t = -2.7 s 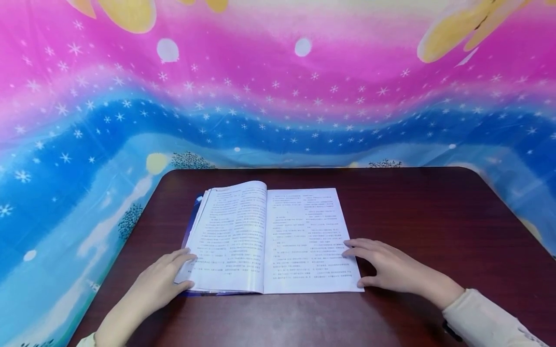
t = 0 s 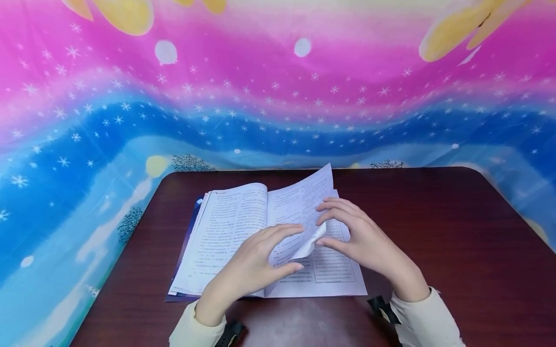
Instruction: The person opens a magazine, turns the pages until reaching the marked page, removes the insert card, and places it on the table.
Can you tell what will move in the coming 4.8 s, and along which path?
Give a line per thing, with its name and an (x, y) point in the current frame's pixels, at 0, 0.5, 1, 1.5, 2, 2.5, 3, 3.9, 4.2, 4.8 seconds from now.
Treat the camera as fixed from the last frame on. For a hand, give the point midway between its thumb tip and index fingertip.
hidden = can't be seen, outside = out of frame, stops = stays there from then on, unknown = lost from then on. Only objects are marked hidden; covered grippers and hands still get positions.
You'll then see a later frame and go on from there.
left hand: (307, 250) (309, 249) (302, 247) (271, 235) (234, 238) (211, 247) (200, 262) (195, 274) (196, 278) (202, 277)
right hand: (322, 237) (321, 239) (324, 235) (331, 238) (341, 249) (349, 260) (355, 271) (356, 278) (356, 277) (352, 269)

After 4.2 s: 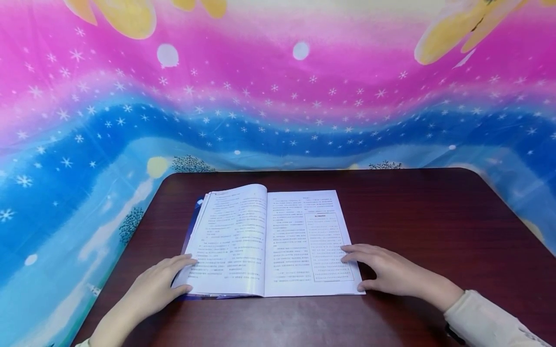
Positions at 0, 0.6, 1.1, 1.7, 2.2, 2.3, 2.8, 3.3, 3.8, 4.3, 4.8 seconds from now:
left hand: (196, 278) (202, 276) (242, 272) (294, 262) (312, 251) (310, 249) (300, 243) (250, 240) (217, 241) (203, 247) (201, 262)
right hand: (354, 276) (350, 268) (343, 255) (332, 246) (319, 242) (318, 242) (322, 235) (342, 233) (352, 247) (354, 266) (357, 275)

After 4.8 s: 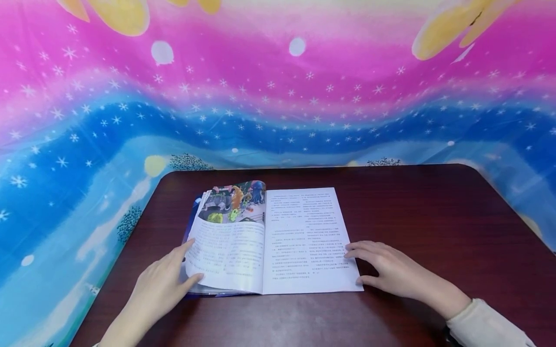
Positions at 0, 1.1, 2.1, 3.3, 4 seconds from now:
left hand: (199, 261) (199, 274) (247, 254) (311, 257) (306, 249)
right hand: (355, 272) (354, 271) (341, 251) (325, 244) (325, 236)

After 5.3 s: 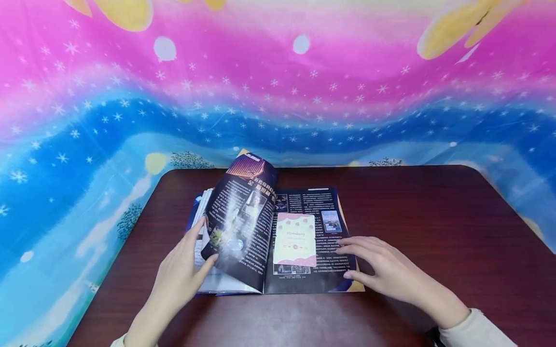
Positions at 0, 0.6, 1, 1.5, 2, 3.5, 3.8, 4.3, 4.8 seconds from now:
pink and white insert card: (295, 239) (295, 239) (295, 239) (295, 239) (295, 239) (295, 239) (295, 239) (296, 238) (326, 229)
left hand: (212, 237) (201, 252) (201, 266) (197, 270) (198, 271) (201, 271) stops
right hand: (344, 265) (353, 271) (354, 272) (354, 273) (351, 259) (301, 219) (298, 221) (301, 218) (333, 204)

